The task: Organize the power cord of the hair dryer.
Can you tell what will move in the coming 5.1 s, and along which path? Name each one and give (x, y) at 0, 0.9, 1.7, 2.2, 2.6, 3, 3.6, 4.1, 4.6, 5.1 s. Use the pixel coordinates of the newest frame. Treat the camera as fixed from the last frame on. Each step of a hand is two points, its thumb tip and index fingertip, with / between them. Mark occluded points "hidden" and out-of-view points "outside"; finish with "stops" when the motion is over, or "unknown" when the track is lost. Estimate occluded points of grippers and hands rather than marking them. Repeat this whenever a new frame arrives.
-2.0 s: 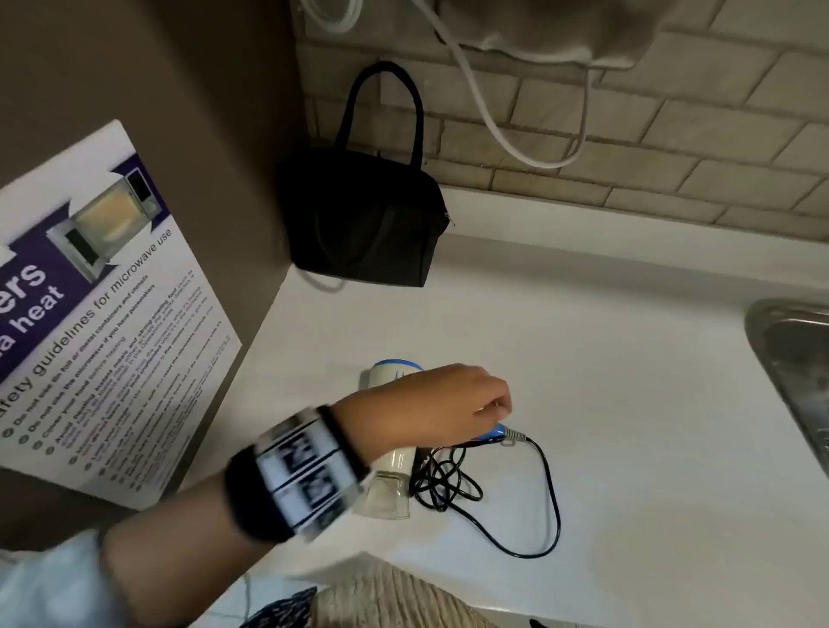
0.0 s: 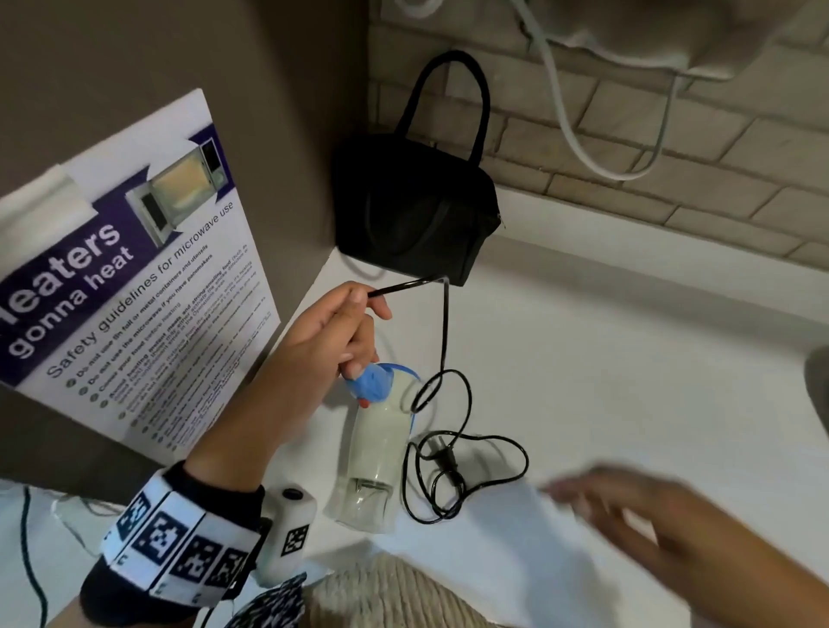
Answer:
white and blue hair dryer: hidden (408, 445) (403, 444) (435, 450) stops
black power cord with plug: hidden (445, 345) (450, 346) (440, 317) (425, 338) (413, 343) (396, 321) (375, 334) (373, 332) (369, 329)

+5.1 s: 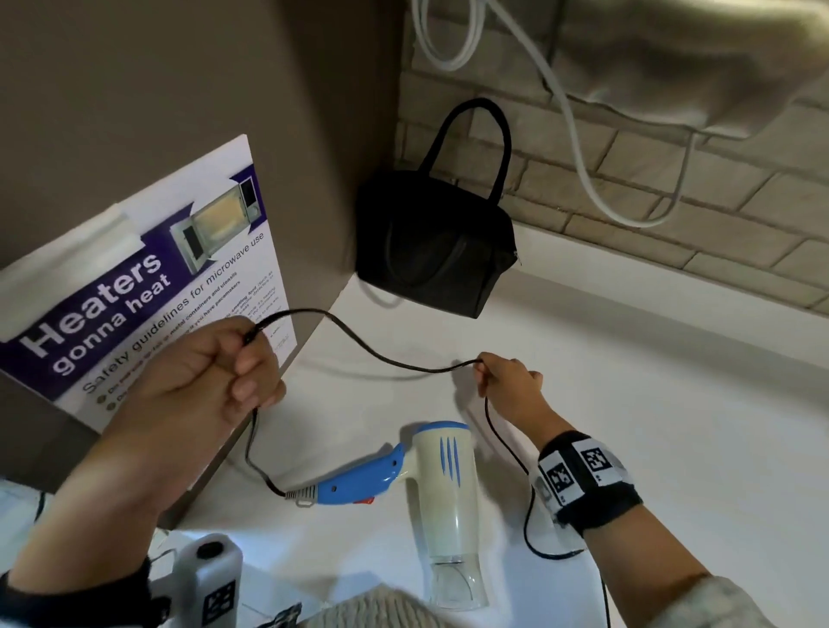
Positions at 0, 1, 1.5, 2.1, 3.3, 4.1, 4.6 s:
black power cord with plug: (382, 359) (442, 359) (434, 329) (431, 359) (383, 335) (447, 317) (412, 374)
left hand: (277, 355)/(240, 381) (400, 361)/(420, 369) (400, 307)/(419, 335) (404, 358)/(386, 320) (328, 257)/(347, 269) (470, 384)/(439, 315) (445, 339)/(459, 363)
right hand: (497, 377)/(483, 386) (454, 363)/(447, 375) (455, 356)/(454, 378) (472, 369)/(463, 389) (517, 382)/(508, 398) (517, 353)/(505, 372) (487, 378)/(478, 353)

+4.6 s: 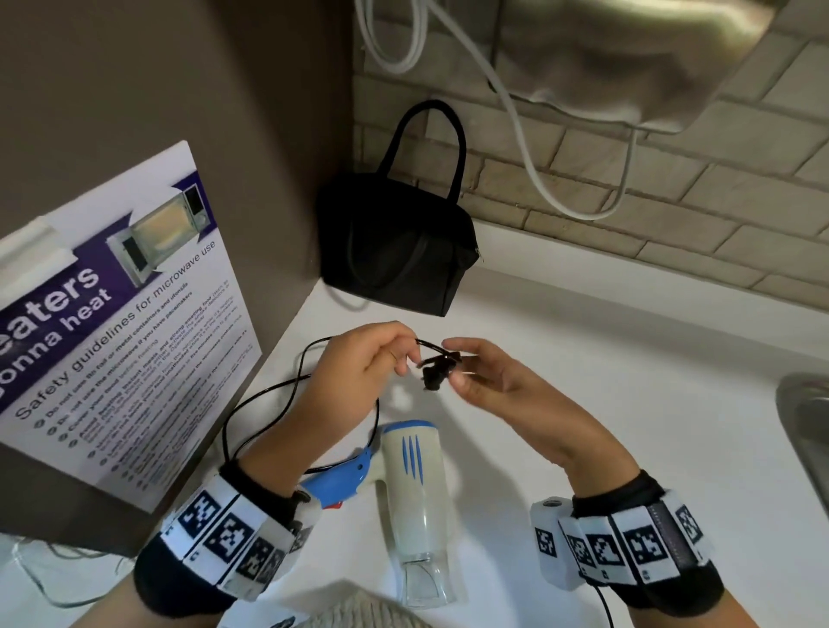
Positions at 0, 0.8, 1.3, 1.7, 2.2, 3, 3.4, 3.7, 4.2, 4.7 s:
black power cord with plug: (376, 375) (362, 367) (375, 388) (387, 362) (404, 354) (395, 356) (396, 363) (368, 382) (379, 392) (378, 392)
left hand: (406, 338)/(421, 361) (328, 330)/(344, 346) (390, 356)/(414, 357) (405, 358)/(413, 337) (397, 339)/(425, 331) (410, 351)/(429, 330) (408, 370)/(424, 349) (432, 393)/(460, 368) (387, 370)/(399, 390) (387, 322)/(407, 347)
right hand: (449, 373)/(441, 350) (486, 374)/(474, 362) (500, 341)/(496, 365) (474, 361)/(477, 348) (444, 392)/(449, 375) (453, 363)/(415, 392) (449, 360)/(439, 347) (449, 368)/(448, 374) (480, 358)/(495, 344) (467, 391)/(449, 355)

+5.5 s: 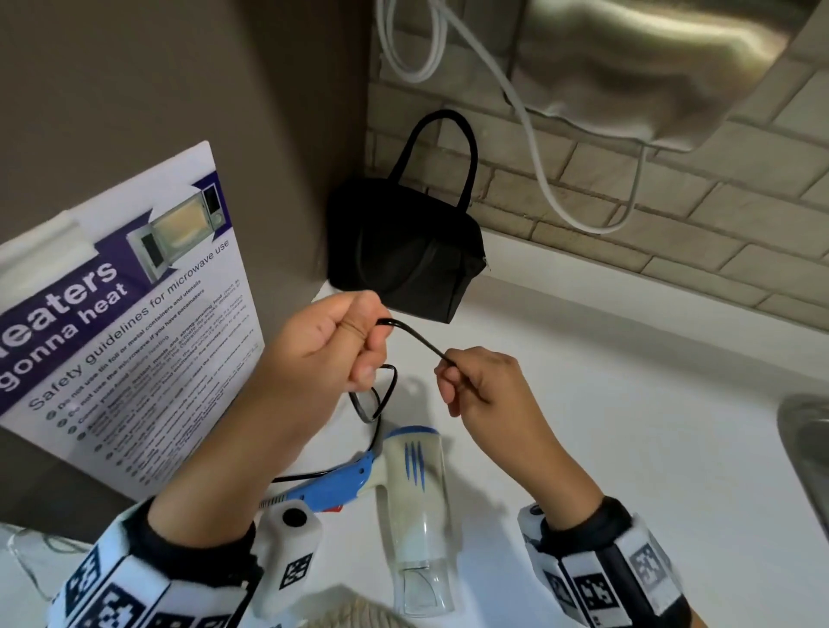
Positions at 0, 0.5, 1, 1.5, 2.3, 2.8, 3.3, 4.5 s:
white and blue hair dryer: (414, 488) (414, 488) (414, 488) (414, 488) (414, 488) (414, 488) (414, 488) (412, 509)
black power cord with plug: (385, 373) (379, 403) (350, 368) (373, 342) (403, 359) (365, 372) (349, 377) (376, 402)
left hand: (371, 299)/(379, 356) (409, 326)/(422, 370) (327, 258)/(343, 311) (364, 339)/(383, 346) (399, 375)/(388, 342) (330, 399)/(328, 402) (245, 464)/(217, 495) (356, 366)/(380, 399)
right hand: (471, 392)/(449, 401) (439, 359)/(417, 353) (490, 392)/(463, 401) (552, 379)/(555, 390) (514, 424)/(532, 441) (522, 424)/(523, 439) (408, 440)/(407, 444) (394, 402)/(357, 355)

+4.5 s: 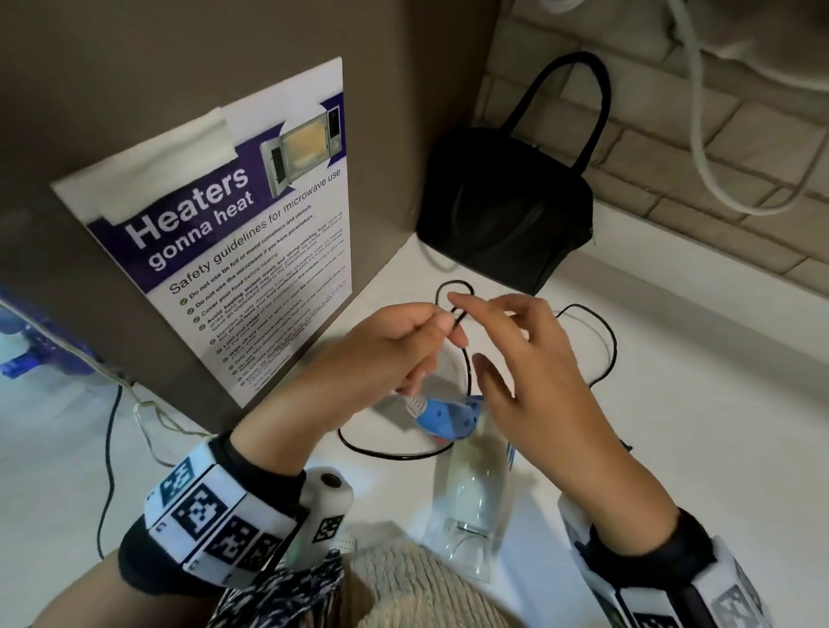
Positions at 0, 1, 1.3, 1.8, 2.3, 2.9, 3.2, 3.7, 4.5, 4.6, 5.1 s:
white and blue hair dryer: (474, 466) (431, 441) (432, 421) (427, 372) (411, 343) (454, 369) (471, 390) (457, 406) (457, 411) stops
black power cord with plug: (464, 352) (573, 270) (541, 300) (500, 287) (480, 265) (536, 232) (498, 278) (483, 246) (494, 273) (496, 270) (503, 282)
left hand: (449, 312)/(471, 349) (503, 240)/(530, 186) (489, 231)/(538, 178) (463, 196)/(506, 151) (441, 145)/(485, 139) (552, 209)/(598, 258) (552, 224)/(595, 221) (497, 218)/(515, 159) (498, 211)/(519, 220) (496, 210)/(536, 225) (545, 240)/(581, 260)
right hand: (480, 357)/(452, 301) (606, 325)/(585, 343) (556, 345)/(534, 349) (545, 361)/(516, 337) (545, 338)/(516, 333) (567, 123)/(561, 129) (509, 209)/(503, 197) (516, 340)/(506, 328) (588, 255)/(566, 262) (586, 206)/(564, 213) (492, 211)/(497, 237)

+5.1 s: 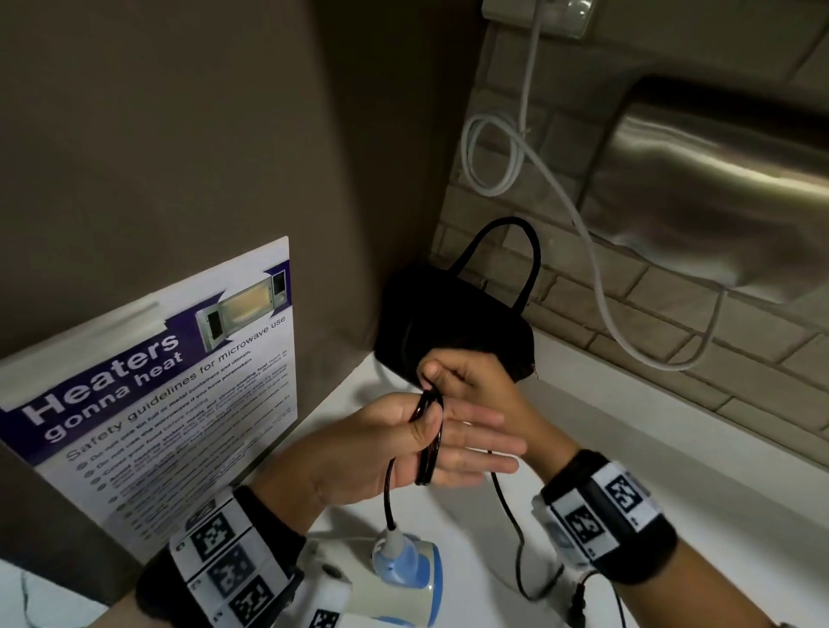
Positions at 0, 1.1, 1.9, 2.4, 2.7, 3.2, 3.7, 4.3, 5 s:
white and blue hair dryer: (386, 580) (375, 555) (376, 577) (377, 570) (375, 566) (365, 548) (373, 564) (369, 568) (365, 561)
black power cord with plug: (427, 440) (386, 387) (412, 431) (415, 423) (402, 404) (367, 387) (399, 422) (407, 420) (381, 392)
left hand: (457, 413)/(500, 423) (386, 342)/(414, 329) (422, 389)/(473, 406) (429, 381)/(477, 386) (405, 359)/(444, 353) (364, 341)/(402, 335) (408, 380)/(448, 381) (418, 393)/(469, 404) (378, 353)/(417, 346)
right hand: (423, 365)/(428, 388) outside/(429, 620) (461, 326)/(452, 339) (436, 402)/(432, 404) (398, 486)/(431, 506) (452, 525)/(475, 545) (494, 350)/(489, 370) (426, 361)/(426, 383) (423, 558)/(436, 530)

